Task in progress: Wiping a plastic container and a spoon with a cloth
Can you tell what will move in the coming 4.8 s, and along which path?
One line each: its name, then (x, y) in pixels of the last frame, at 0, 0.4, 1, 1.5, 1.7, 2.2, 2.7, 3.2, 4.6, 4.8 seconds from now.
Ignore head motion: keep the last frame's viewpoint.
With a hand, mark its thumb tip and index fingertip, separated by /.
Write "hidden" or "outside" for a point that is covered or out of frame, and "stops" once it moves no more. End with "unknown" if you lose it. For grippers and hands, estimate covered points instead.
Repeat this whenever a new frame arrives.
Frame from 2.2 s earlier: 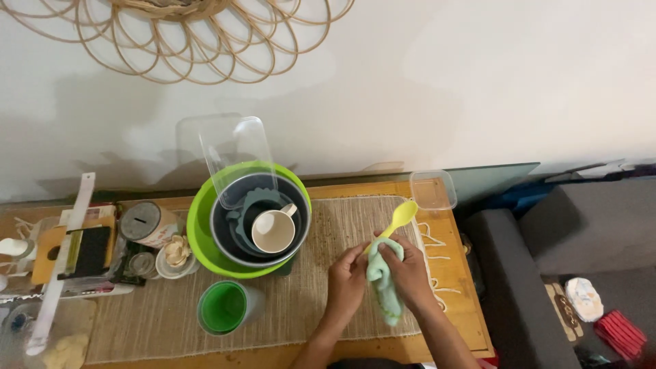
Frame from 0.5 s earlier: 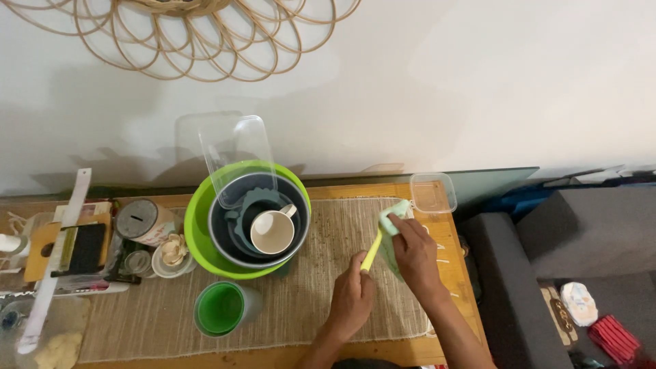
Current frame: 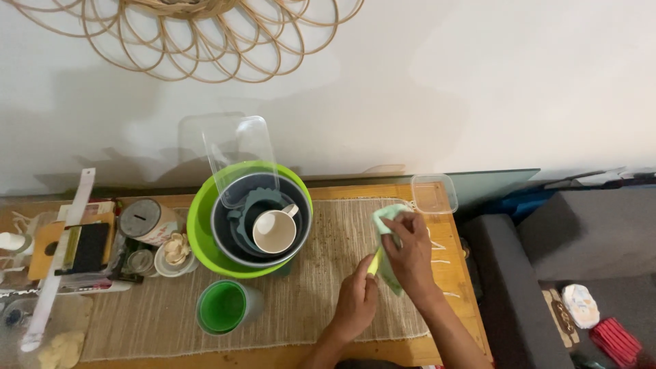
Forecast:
yellow plastic spoon: (376, 258) (381, 251) (369, 240) (369, 235) (368, 240) (367, 241) (369, 238) (367, 234) stops
light green cloth: (387, 232) (393, 229) (384, 222) (396, 204) (377, 215) (377, 217) (384, 212) (391, 206) (380, 208) (391, 203)
left hand: (371, 278)/(375, 257) (373, 274)/(379, 255) (364, 263)/(370, 245) (362, 260)/(366, 242) (364, 261)/(365, 241) (361, 259)/(365, 240) (363, 261)/(368, 244) (360, 258)/(365, 240) stops
right hand: (387, 231)/(382, 218) (390, 230)/(397, 218) (387, 234)/(383, 222) (398, 211)/(395, 200) (383, 225)/(376, 213) (383, 228)/(376, 217) (387, 223)/(384, 210) (398, 216)/(393, 204) (386, 215)/(380, 205) (402, 212)/(392, 198)

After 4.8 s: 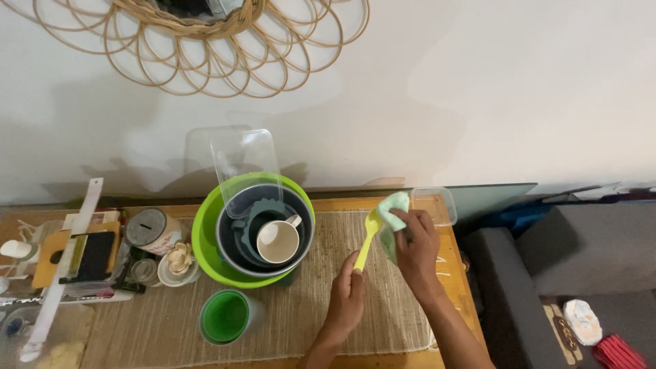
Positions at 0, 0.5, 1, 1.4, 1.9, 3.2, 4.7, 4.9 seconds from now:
light green cloth: (392, 216) (396, 214) (392, 215) (381, 221) (381, 220) (395, 218) (399, 215) (371, 226)
right hand: (402, 225)/(392, 212) (406, 220)/(399, 207) (402, 224)/(393, 211) (386, 228)/(381, 217) (388, 228)/(382, 217) (406, 220)/(398, 208) (408, 216)/(402, 204) (374, 237)/(370, 225)

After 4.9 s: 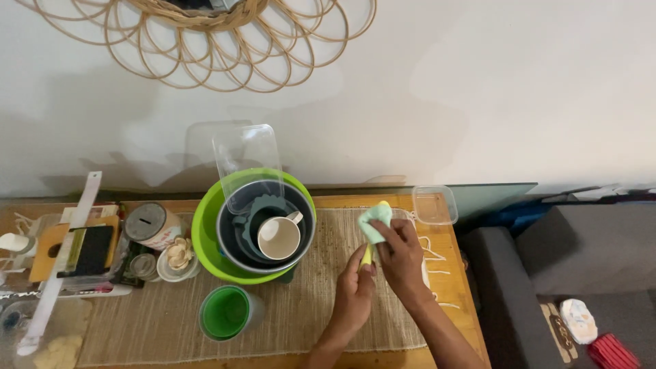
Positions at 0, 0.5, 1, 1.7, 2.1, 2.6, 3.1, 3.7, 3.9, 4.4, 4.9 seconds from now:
light green cloth: (374, 223) (393, 222) (407, 214) (394, 221) (395, 219) (391, 217) (385, 220) (384, 221) (404, 217) (400, 221) (397, 220)
right hand: (377, 234)/(373, 222) (400, 227)/(394, 215) (417, 213)/(409, 202) (399, 225)/(395, 213) (408, 215)/(398, 199) (400, 216)/(391, 202) (393, 226)/(385, 213) (387, 226)/(384, 215) (414, 212)/(409, 203) (413, 217)/(407, 204) (410, 218)/(403, 204)

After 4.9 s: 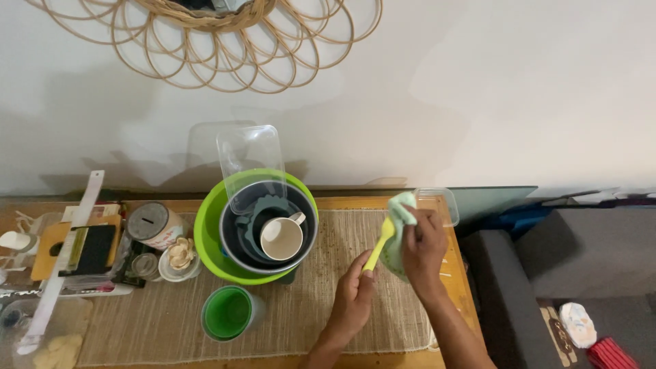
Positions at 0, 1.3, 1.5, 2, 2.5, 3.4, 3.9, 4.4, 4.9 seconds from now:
yellow plastic spoon: (378, 247) (377, 242) (374, 249) (371, 242) (376, 242) (378, 239) (373, 236) (362, 251) (362, 253)
light green cloth: (399, 221) (405, 225) (381, 226) (388, 226) (399, 240) (384, 263) (380, 273) (381, 293) (386, 295)
left hand: (370, 272)/(373, 251) (369, 269)/(373, 251) (371, 264)/(373, 244) (366, 264)/(370, 245) (369, 267)/(373, 249) (377, 263)/(378, 247) (371, 248)/(364, 226) (371, 260)/(374, 247) (372, 263)/(372, 257)
right hand: (411, 219)/(404, 205) (420, 212)/(412, 205) (389, 234)/(382, 224) (391, 230)/(387, 219) (411, 208)/(403, 225) (379, 239)/(374, 245) (376, 245)/(360, 247) (370, 264)/(359, 276) (371, 260)/(364, 279)

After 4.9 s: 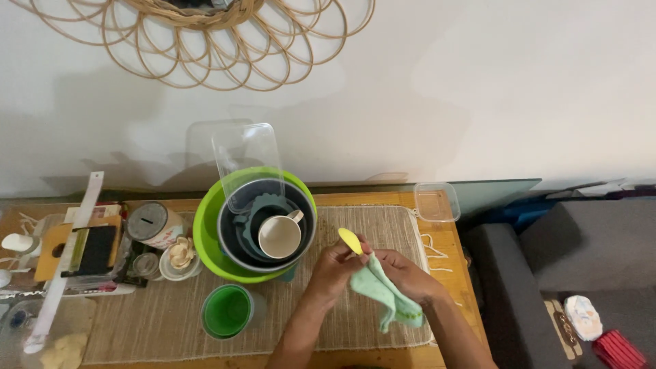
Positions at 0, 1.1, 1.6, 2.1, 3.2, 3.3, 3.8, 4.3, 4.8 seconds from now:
light green cloth: (382, 291) (390, 297) (390, 296) (392, 298) stops
left hand: (368, 260)/(369, 254) (359, 253)/(363, 249) (351, 245)/(358, 241) (350, 248)/(357, 246) (356, 248)/(362, 247) (358, 250)/(364, 248) (354, 247)/(359, 245) (352, 245)/(357, 243) (357, 245)/(362, 244)
right hand: (367, 257)/(360, 276) (378, 266)/(373, 283) (378, 265)/(373, 281) (381, 267)/(372, 281) (382, 268)/(382, 282) stops

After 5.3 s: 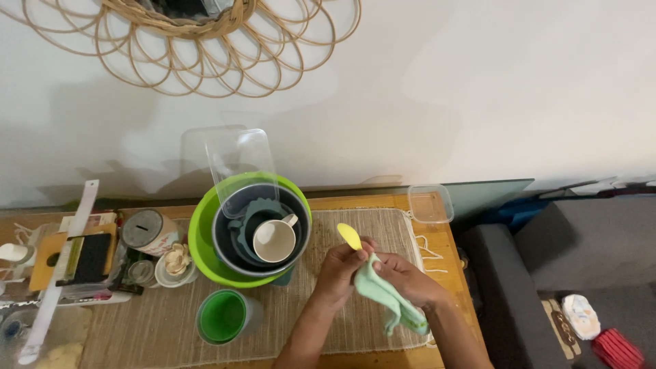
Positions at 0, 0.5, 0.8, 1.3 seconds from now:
left hand: (364, 255)/(370, 254) (360, 252)/(368, 253) (346, 245)/(354, 244) (342, 243)/(348, 242)

